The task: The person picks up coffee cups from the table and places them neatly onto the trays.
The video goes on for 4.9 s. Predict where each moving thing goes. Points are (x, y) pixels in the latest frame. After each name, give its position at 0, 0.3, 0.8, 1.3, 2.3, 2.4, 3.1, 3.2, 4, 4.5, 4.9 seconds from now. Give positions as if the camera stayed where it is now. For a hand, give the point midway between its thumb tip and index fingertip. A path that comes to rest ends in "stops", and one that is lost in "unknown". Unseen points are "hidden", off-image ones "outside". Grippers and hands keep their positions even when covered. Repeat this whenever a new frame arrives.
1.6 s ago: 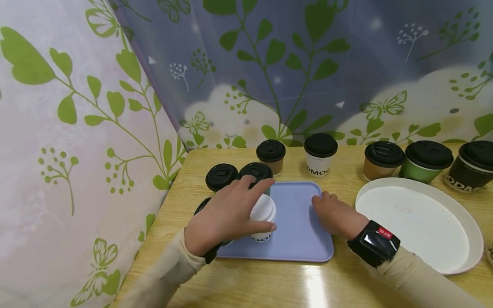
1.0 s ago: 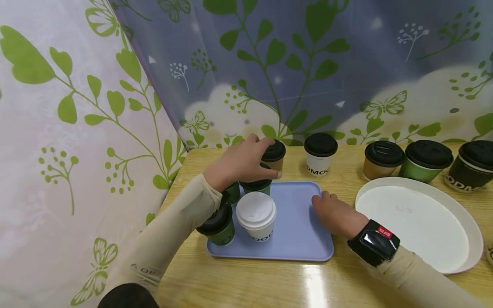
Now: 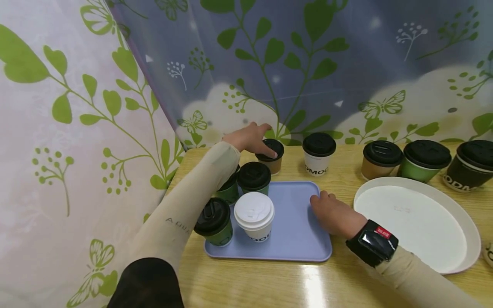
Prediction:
brown paper cup with black lid: (271, 157) (271, 157) (273, 157) (274, 157) (273, 156) (274, 153) (276, 149) (279, 148) (293, 156) (297, 164) (296, 171)
left hand: (273, 142) (274, 144) (275, 148) (275, 150) (273, 148) (273, 146) (279, 140) (281, 140) (295, 148) (300, 157) (300, 163)

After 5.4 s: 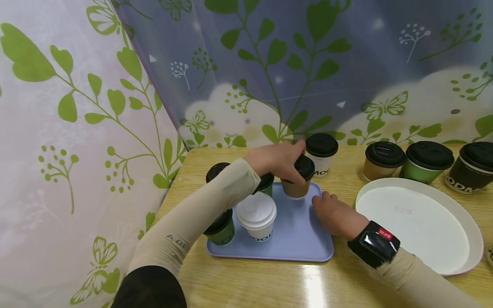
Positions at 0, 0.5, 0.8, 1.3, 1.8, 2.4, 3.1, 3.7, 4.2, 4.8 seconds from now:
left hand: (302, 169) (302, 174) (303, 173) (305, 171) (306, 173) (305, 171) (310, 167) (321, 142) (330, 144) (332, 149)

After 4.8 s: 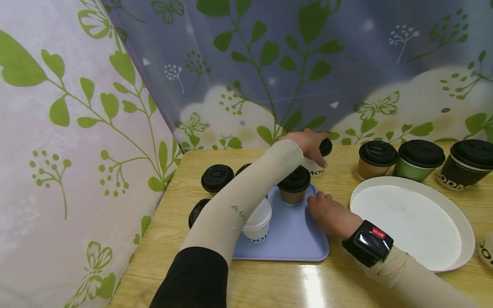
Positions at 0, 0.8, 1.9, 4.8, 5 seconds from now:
white paper cup with black lid: (317, 157) (317, 157) (325, 132) (298, 221) (298, 225)
left hand: (325, 149) (322, 146) (330, 125) (296, 211) (295, 213)

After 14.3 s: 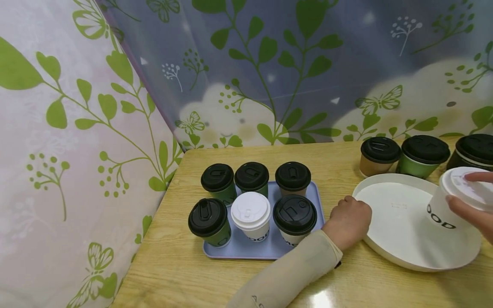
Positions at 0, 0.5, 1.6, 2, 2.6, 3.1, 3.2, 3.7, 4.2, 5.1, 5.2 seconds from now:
white paper cup with white lid: (456, 200) (443, 196) (409, 187) (399, 185) (392, 179) (392, 179) (392, 179) (388, 182) stops
brown paper cup with black lid: (378, 157) (378, 157) (378, 157) (378, 157) (378, 157) (378, 157) (378, 157) (378, 157) (378, 157) (368, 145) (364, 139)
left hand: (353, 211) (354, 212) (353, 212) (355, 213) (354, 213) (355, 212) (355, 212) (357, 224) (362, 233) (365, 236) (365, 236)
right hand: (450, 183) (434, 182) (401, 176) (390, 172) (384, 169) (382, 165) (382, 160) (379, 136) (368, 138) (362, 134) (357, 128)

